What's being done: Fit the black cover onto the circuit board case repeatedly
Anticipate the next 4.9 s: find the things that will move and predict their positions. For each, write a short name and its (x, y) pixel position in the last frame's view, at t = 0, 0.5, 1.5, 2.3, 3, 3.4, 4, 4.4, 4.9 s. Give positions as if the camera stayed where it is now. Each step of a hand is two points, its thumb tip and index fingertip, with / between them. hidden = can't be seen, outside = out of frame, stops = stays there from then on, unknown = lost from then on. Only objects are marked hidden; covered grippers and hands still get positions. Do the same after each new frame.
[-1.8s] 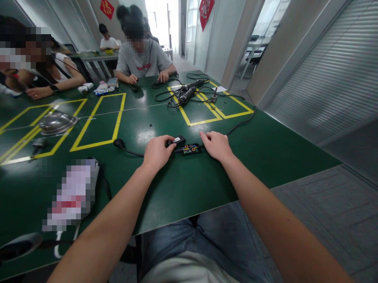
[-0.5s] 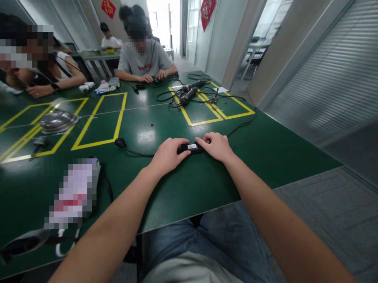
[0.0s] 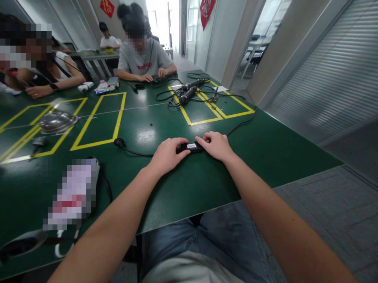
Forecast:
black plastic cover with white label: (190, 146) (190, 146) (175, 139) (176, 139) (176, 139) (176, 139) (176, 139) (176, 140) (190, 148)
left hand: (187, 152)/(188, 142) (186, 151)/(187, 140) (179, 144)/(174, 152) (181, 144)/(174, 150) (186, 151)/(178, 156) (180, 146)/(177, 154) (182, 148)/(178, 152) (174, 145)/(175, 137) (188, 155)/(193, 144)

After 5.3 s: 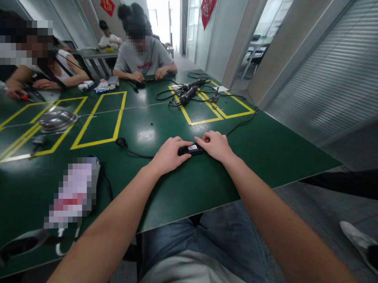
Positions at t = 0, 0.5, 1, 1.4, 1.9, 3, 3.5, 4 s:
black plastic cover with white label: (191, 148) (191, 148) (180, 138) (180, 140) (181, 140) (179, 141) (180, 140) (190, 149)
left hand: (189, 155)/(193, 145) (189, 156)/(193, 145) (177, 143)/(174, 139) (180, 143)/(177, 150) (182, 149)/(178, 152) (177, 144)/(177, 143) (177, 144)/(179, 139) (187, 154)/(190, 148)

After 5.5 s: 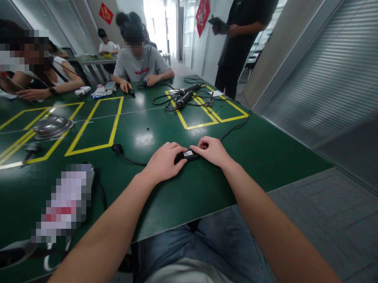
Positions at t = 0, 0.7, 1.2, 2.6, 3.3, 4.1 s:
black plastic cover with white label: (187, 154) (189, 154) (171, 141) (169, 143) (172, 142) (187, 154)
left hand: (185, 160)/(187, 152) (180, 154)/(180, 154) (171, 146)/(169, 141) (179, 150)/(172, 162) (176, 148)/(172, 146) (184, 161)/(190, 146)
right hand: (189, 147)/(198, 151) (193, 142)/(196, 152) (194, 142)/(197, 153) (196, 140)/(201, 154) (193, 143)/(200, 153) (190, 143)/(199, 152)

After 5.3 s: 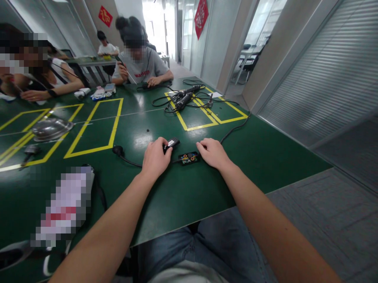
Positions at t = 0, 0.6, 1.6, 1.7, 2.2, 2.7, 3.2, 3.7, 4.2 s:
black plastic cover with white label: (171, 144) (170, 145) (173, 144) (171, 145) (185, 148) (188, 156) (189, 156) (176, 144) (174, 146)
left hand: (170, 148)/(169, 146) (179, 157)/(173, 163) (177, 152)/(173, 153) (170, 146)/(169, 146) (182, 153)/(185, 144) (188, 163)/(190, 153) (188, 163)/(190, 154) (175, 149)/(174, 143) (179, 154)/(174, 162)

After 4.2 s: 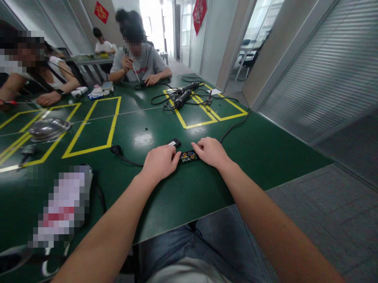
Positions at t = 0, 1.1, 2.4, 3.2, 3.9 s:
black plastic cover with white label: (173, 144) (173, 144) (186, 150) (190, 151) (175, 144)
left hand: (179, 153)/(174, 160) (177, 152)/(173, 159) (183, 154)/(187, 143) (186, 158)/(191, 150) (171, 148)/(170, 146)
right hand: (190, 144)/(199, 155) (195, 139)/(201, 151) (195, 138)/(200, 148) (189, 144)/(193, 150) (193, 140)/(196, 151)

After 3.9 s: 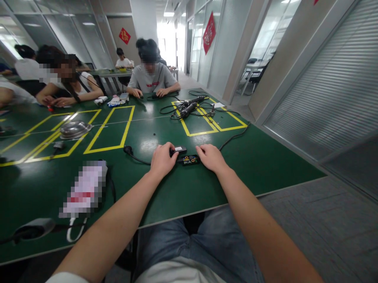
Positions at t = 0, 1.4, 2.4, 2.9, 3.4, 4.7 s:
black plastic cover with white label: (178, 149) (179, 149) (190, 157) (189, 157) (189, 157) (176, 148)
left hand: (175, 152)/(174, 151) (181, 155)/(176, 161) (187, 162)/(191, 154) (186, 162)/(190, 155) (187, 163)/(190, 155) (177, 151)/(173, 159)

